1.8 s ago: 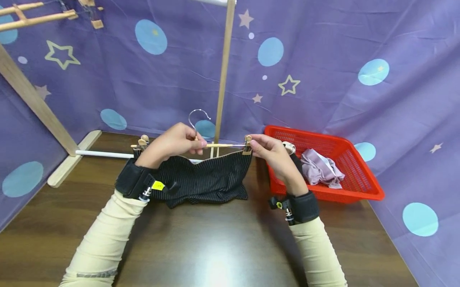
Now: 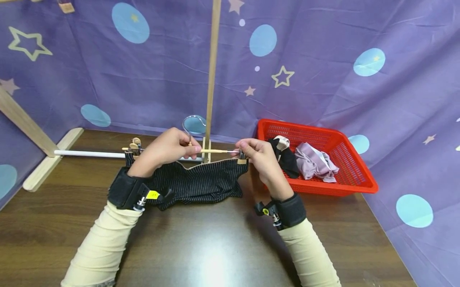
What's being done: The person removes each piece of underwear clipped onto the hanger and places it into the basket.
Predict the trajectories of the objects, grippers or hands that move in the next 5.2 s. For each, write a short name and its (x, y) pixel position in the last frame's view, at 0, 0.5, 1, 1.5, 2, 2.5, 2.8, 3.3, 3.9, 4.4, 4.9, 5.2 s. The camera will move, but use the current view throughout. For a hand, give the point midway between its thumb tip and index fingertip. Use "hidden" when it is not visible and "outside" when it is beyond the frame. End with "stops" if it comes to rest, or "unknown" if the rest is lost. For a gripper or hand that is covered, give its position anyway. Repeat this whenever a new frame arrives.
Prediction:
wooden clip hanger: (190, 151) (190, 152) (190, 152) (191, 152) (192, 152) (193, 153) (194, 156) (199, 178) (211, 191) (207, 186) (204, 173) (207, 170)
black striped underwear: (191, 182) (191, 182) (191, 185) (191, 186) (195, 189) (195, 190) (195, 189) (194, 197) (186, 209) (183, 210) (178, 212) (176, 213)
left hand: (195, 152) (195, 154) (196, 154) (197, 154) (197, 153) (198, 155) (197, 159) (200, 182) (213, 193) (209, 184) (206, 169) (209, 164)
right hand: (232, 145) (233, 145) (233, 144) (235, 143) (235, 142) (236, 142) (238, 142) (236, 145) (236, 136) (234, 142) (201, 197) (186, 217)

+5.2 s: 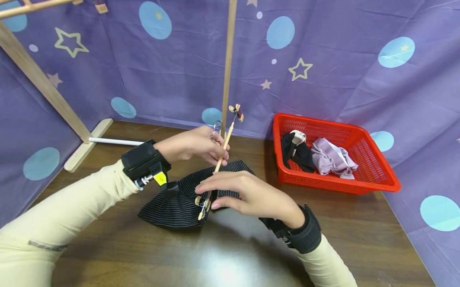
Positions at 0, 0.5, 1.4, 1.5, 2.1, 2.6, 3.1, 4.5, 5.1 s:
wooden clip hanger: (221, 159) (226, 158) (229, 158) (229, 158) (231, 161) (232, 163) (231, 164) (240, 155) (238, 156)
black striped underwear: (191, 197) (191, 197) (193, 198) (193, 198) (194, 200) (194, 201) (194, 202) (198, 215) (198, 215)
left hand: (223, 154) (228, 152) (229, 155) (230, 156) (231, 158) (232, 160) (232, 160) (241, 150) (241, 152)
right hand: (199, 200) (196, 204) (203, 206) (204, 206) (206, 208) (205, 210) (203, 209) (212, 197) (210, 200)

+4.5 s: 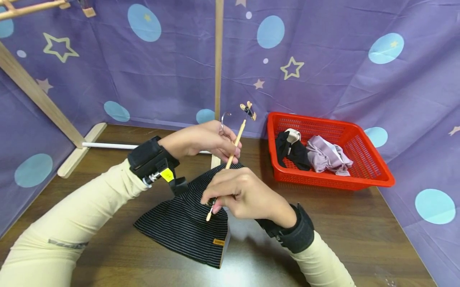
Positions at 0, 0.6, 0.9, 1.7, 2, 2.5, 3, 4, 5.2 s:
wooden clip hanger: (231, 155) (230, 157) (230, 157) (223, 154) (219, 150) (212, 151) (214, 157) stops
black striped underwear: (194, 217) (194, 217) (194, 217) (194, 217) (194, 217) (194, 217) (194, 217) (195, 216) (213, 205)
left hand: (234, 151) (233, 153) (234, 153) (226, 150) (220, 146) (213, 148) (214, 155) stops
right hand: (203, 199) (202, 202) (200, 204) (211, 184) (225, 163) (207, 179) (198, 196) (202, 205) (219, 186)

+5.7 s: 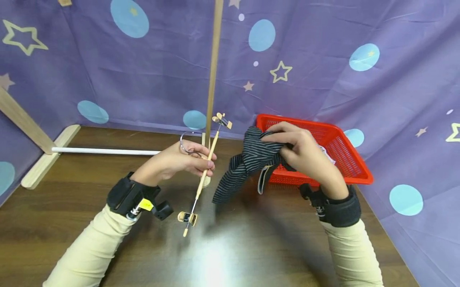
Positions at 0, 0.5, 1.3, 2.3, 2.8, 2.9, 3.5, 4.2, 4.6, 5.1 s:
wooden clip hanger: (208, 163) (208, 163) (208, 164) (208, 164) (208, 164) (208, 164) (208, 165) (204, 163) (189, 160) (171, 140)
black striped underwear: (252, 158) (293, 131) (302, 146) (295, 157) stops
left hand: (208, 163) (209, 163) (210, 164) (209, 164) (209, 164) (209, 164) (209, 165) (205, 165) (192, 162) (179, 142)
right hand: (266, 144) (311, 113) (310, 128) (292, 143) unknown

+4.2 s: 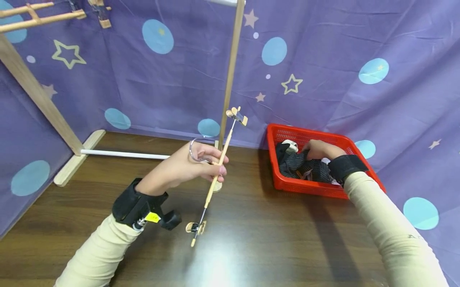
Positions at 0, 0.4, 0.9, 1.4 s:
wooden clip hanger: (219, 166) (207, 162) (192, 143) (163, 126)
left hand: (220, 167) (209, 164) (198, 145) (173, 127)
right hand: (302, 157) (301, 158) (295, 148) (272, 127)

